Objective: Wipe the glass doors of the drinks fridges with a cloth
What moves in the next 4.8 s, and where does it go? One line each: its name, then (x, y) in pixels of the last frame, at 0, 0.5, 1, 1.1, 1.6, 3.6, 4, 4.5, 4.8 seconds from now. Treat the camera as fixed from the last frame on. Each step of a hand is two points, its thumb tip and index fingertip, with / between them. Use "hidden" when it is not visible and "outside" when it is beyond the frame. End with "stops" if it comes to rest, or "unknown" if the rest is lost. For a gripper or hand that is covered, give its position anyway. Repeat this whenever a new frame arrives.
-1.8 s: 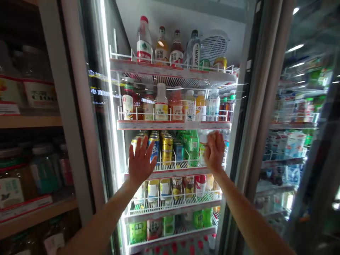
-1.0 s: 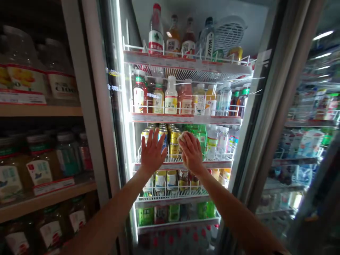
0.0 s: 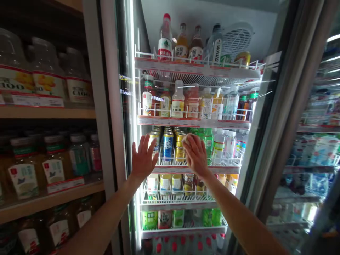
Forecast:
small crumpled whitish cloth: (187, 140) (187, 132) (221, 124) (240, 121) (253, 117) (245, 83) (260, 74) (245, 66) (179, 85)
left hand: (158, 152)/(157, 138) (157, 151)/(156, 139) (163, 139)/(161, 124) (166, 129)/(163, 113) (174, 123)/(170, 106) (172, 122)/(169, 107) (164, 111)/(162, 96) (158, 95)/(151, 77) (157, 94)/(150, 78)
right hand: (190, 150)/(185, 140) (188, 143)/(183, 131) (217, 134)/(218, 121) (226, 130)/(230, 117) (237, 125)/(242, 113) (235, 95)/(235, 82) (245, 81)/(247, 69) (233, 75)/(232, 63) (186, 97)/(177, 86)

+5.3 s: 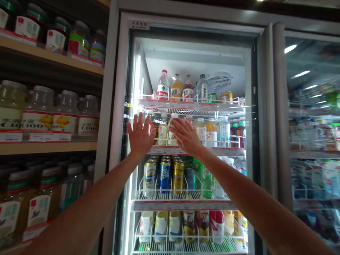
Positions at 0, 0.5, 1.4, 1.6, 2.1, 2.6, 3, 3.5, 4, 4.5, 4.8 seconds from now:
small crumpled whitish cloth: (174, 125) (192, 122) (209, 114) (172, 128) (170, 132) (179, 132) (192, 123) (176, 134) (176, 136) (176, 151) (209, 148)
left hand: (155, 129)/(149, 116) (154, 129)/(149, 117) (155, 131)/(149, 118) (155, 131)/(150, 118) (154, 132)/(150, 119) (154, 132)/(150, 119) (150, 140)/(149, 127) (149, 142)/(149, 128) (153, 146)/(149, 131) (156, 149)/(154, 134) (169, 167)/(170, 154)
right hand: (179, 134)/(171, 126) (197, 133)/(190, 125) (202, 123)/(201, 113) (177, 138)/(169, 130) (175, 141)/(167, 134) (182, 141)/(176, 132) (188, 133)/(184, 122) (174, 147)/(168, 135) (175, 149)/(170, 137) (180, 162)/(174, 151) (203, 159)/(201, 146)

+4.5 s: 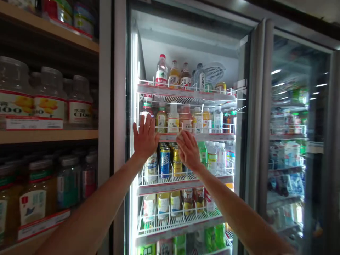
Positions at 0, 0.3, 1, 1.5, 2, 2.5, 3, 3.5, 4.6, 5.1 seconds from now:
small crumpled whitish cloth: (181, 137) (211, 132) (204, 143) (196, 145) (184, 137) (158, 151) (147, 152) (143, 173) (190, 149) (205, 150)
left hand: (162, 135)/(160, 121) (175, 152)/(175, 139) (175, 151)/(175, 138) (175, 152)/(175, 139) (162, 150)/(161, 137) (146, 166)/(146, 153) (126, 175)/(126, 160) (126, 182)/(127, 167) (177, 178)/(177, 166) (189, 171)/(189, 158)
right hand: (184, 147)/(179, 136) (205, 142)/(204, 131) (207, 152)/(204, 143) (199, 153)/(195, 144) (184, 145)/(178, 135) (162, 161)/(153, 153) (149, 166)/(140, 157) (148, 183)/(137, 176) (191, 165)/(185, 155) (205, 164)/(201, 153)

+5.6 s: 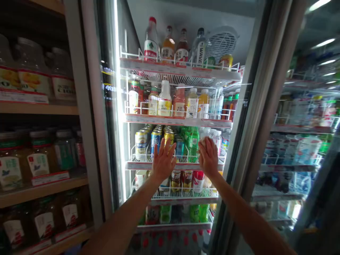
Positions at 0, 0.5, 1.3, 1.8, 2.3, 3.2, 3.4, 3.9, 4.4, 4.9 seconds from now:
small crumpled whitish cloth: (203, 143) (227, 144) (233, 132) (218, 131) (217, 131) (201, 130) (191, 133) (200, 125) (208, 123) (217, 124)
left hand: (174, 156)/(176, 144) (176, 157)/(176, 144) (176, 157)/(176, 144) (177, 158)/(175, 145) (177, 157)/(175, 144) (164, 142)/(162, 128) stops
right hand: (201, 153)/(198, 143) (221, 151)/(223, 141) (219, 140)/(222, 129) (208, 140)/(209, 130) (208, 141)/(209, 129) (197, 141)/(194, 130) (191, 143)/(187, 132) (196, 136)/(195, 124) (201, 133)/(201, 121) (207, 132)/(211, 119)

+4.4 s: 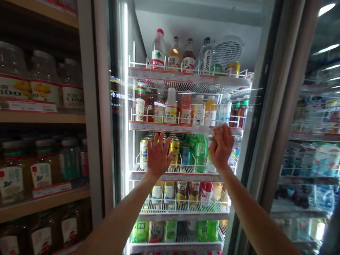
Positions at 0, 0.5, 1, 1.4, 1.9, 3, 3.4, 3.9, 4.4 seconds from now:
small crumpled whitish cloth: (219, 131) (229, 132) (218, 130) (237, 131) (229, 128) (193, 127) (180, 124) (157, 138) (156, 134)
left hand: (171, 151)/(170, 137) (171, 151)/(170, 137) (171, 152)/(169, 138) (171, 152)/(170, 138) (171, 152)/(170, 138) (170, 153)/(169, 140) (140, 136)/(135, 122) stops
right hand: (211, 142)/(212, 129) (218, 141)/(222, 127) (208, 142)/(209, 129) (225, 139)/(228, 126) (216, 139)/(218, 126) (196, 137)/(191, 126) (181, 137)/(175, 126) (164, 149)/(154, 139) (163, 141)/(154, 132)

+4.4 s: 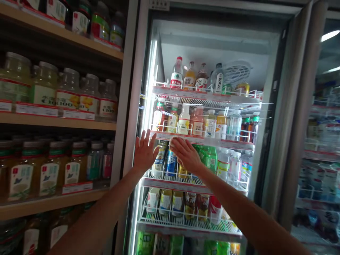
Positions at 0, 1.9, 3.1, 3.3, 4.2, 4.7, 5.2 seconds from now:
small crumpled whitish cloth: (174, 143) hidden (169, 118) (181, 107) (176, 158) (177, 159) (185, 162)
left hand: (158, 147)/(156, 134) (189, 128)/(188, 115) (152, 134)/(151, 122) (143, 145)/(146, 133) (159, 177)/(161, 162) (157, 185)/(159, 170) (164, 195)/(168, 180)

